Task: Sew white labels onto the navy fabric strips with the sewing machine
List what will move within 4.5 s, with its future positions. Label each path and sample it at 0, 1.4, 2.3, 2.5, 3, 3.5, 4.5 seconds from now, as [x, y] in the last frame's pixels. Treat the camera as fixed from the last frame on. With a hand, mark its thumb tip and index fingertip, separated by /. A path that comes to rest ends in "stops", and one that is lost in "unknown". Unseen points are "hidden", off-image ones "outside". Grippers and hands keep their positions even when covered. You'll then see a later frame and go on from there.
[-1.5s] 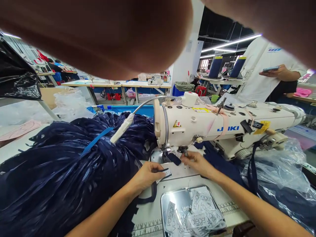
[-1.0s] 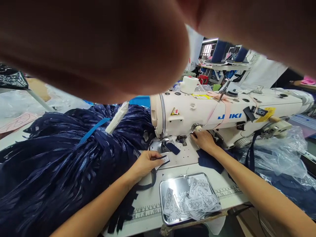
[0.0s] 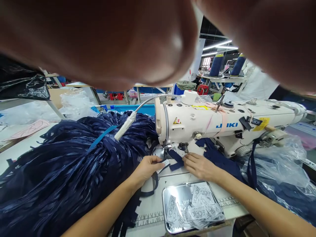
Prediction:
navy fabric strip: [156, 181] [165, 167] [166, 165] [167, 165] [167, 164] [167, 164] [168, 156]
small navy fabric piece: [176, 166] [169, 162] [168, 164] [168, 164] [168, 163] [167, 160] [168, 155]
left hand: [167, 165]/[165, 167] [163, 167]/[160, 173] [165, 167]/[162, 172] [165, 167]/[162, 173] [165, 168]/[163, 172] [163, 173]/[166, 175] [168, 165]/[170, 165]
right hand: [187, 166]/[186, 168] [172, 160]/[170, 159] [171, 161]/[170, 166] [171, 161]/[170, 166] [170, 166]/[166, 168] [174, 166]/[167, 165] [176, 159]/[167, 157]

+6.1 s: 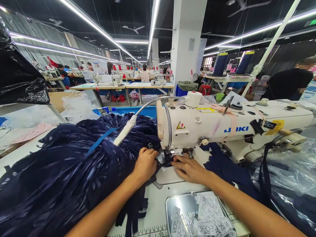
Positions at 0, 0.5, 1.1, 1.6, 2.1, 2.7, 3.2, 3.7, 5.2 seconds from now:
navy fabric strip: [166, 164] [166, 164] [168, 162] [168, 162] [168, 163] [168, 160] [167, 160] [166, 155] [166, 156]
small navy fabric piece: [169, 164] [168, 163] [169, 161] [170, 161] [169, 162] [170, 159] stops
left hand: [151, 160]/[159, 157] [161, 167]/[164, 165] [165, 164]/[167, 163] [167, 165]/[168, 167] [164, 167]/[169, 167] [162, 166]/[169, 165] [161, 164]/[168, 164] [160, 158]/[163, 159] [162, 156]/[164, 153]
right hand: [176, 170]/[170, 165] [177, 165]/[170, 164] [174, 166]/[168, 165] [176, 166]/[170, 167] [176, 167]/[170, 168] [176, 165]/[170, 164] [176, 166]/[169, 161] [176, 160]/[171, 155] [179, 167]/[176, 169]

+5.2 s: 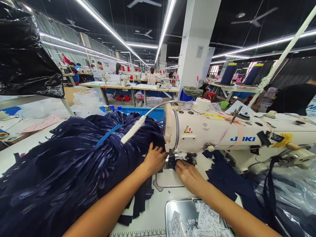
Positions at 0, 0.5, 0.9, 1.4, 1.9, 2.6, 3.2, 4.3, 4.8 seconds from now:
bundle of navy fabric strips: [89, 165] [89, 165] [89, 165] [75, 178] [64, 192] [93, 154] [85, 164] [85, 161] [85, 161]
small navy fabric piece: [172, 162] [177, 163] [174, 165] [180, 163] [180, 163] [180, 163] [180, 163] hidden hidden
white label: hidden hidden hidden hidden hidden hidden hidden [169, 184] [167, 171]
left hand: [164, 159]/[166, 156] [177, 202]/[179, 203] unknown
right hand: [180, 172]/[177, 173] [188, 165]/[180, 164] [185, 170]/[180, 165] outside [129, 157]/[134, 149] [189, 183]/[189, 187] [187, 233]/[187, 232] [185, 170]/[175, 181] [180, 171]/[169, 170]

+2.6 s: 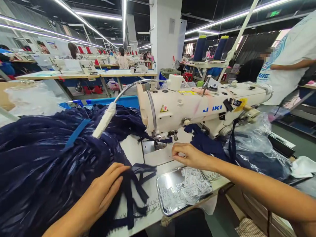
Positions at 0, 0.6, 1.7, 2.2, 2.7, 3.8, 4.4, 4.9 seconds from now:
bundle of navy fabric strips: [57, 161] [48, 177] [71, 153] stops
white label: hidden hidden [153, 164] [150, 154] [153, 151] hidden hidden hidden
navy fabric strip: hidden hidden [145, 167] [146, 172] [144, 170] [159, 155] [158, 155] [157, 153]
pile of navy fabric pieces: [206, 143] [206, 143] [206, 143] [206, 143] [206, 143] [206, 143] [206, 143] [198, 138]
left hand: [117, 178]/[131, 169] [131, 181]/[135, 183] [155, 151]/[153, 155] [155, 152]/[153, 155] [156, 154]/[154, 156] [158, 156]/[155, 160] [155, 156]/[153, 161] [154, 155]/[153, 159]
right hand: [173, 158]/[173, 162] [175, 197]/[175, 196] [166, 148]/[159, 161] [162, 151]/[152, 153] [153, 149]/[156, 153] [182, 143]/[180, 146] [175, 155]/[174, 154] [201, 147]/[197, 147]

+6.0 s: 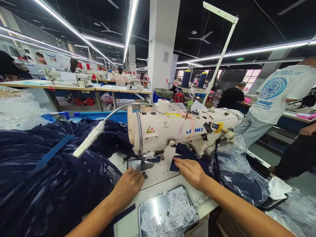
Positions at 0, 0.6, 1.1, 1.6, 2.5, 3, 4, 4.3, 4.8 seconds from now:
small navy fabric piece: hidden hidden hidden hidden [166, 163] [165, 163] [147, 174] [146, 175] [145, 177]
pile of navy fabric pieces: [188, 158] [195, 166] [191, 169] [193, 162] [190, 165] stops
right hand: [181, 169]/[174, 165] [194, 182]/[188, 174] [182, 157]/[182, 158] [173, 162]/[172, 163] [169, 165]/[169, 165] [169, 160]/[164, 164] [150, 172]/[150, 177] [148, 173]/[149, 177] [147, 173]/[147, 179]

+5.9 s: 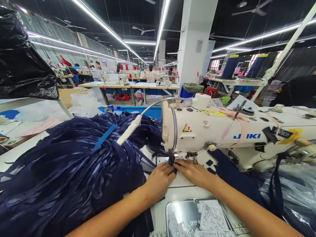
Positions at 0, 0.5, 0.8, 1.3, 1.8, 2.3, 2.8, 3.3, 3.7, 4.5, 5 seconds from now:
navy fabric strip: [174, 169] [174, 167] [174, 166] [174, 164] [165, 165] [170, 164] [165, 165] [166, 164] [170, 161] [169, 161] [164, 155]
left hand: [168, 176]/[174, 178] [168, 176]/[174, 177] [172, 175]/[175, 174] [172, 170]/[174, 172] [156, 162]/[162, 160] [171, 167]/[169, 171] [158, 171]/[164, 164] [161, 172]/[166, 168] [164, 174]/[173, 168] [162, 170]/[171, 165] [164, 165]/[163, 163]
right hand: [184, 170]/[173, 165] [183, 168]/[173, 165] [183, 167]/[173, 163] [183, 165]/[173, 160] [177, 175]/[171, 167] [179, 171]/[172, 170] [180, 173]/[173, 172] [180, 172]/[174, 171] [180, 171]/[174, 168] [177, 172]/[172, 163] [178, 164]/[177, 159]

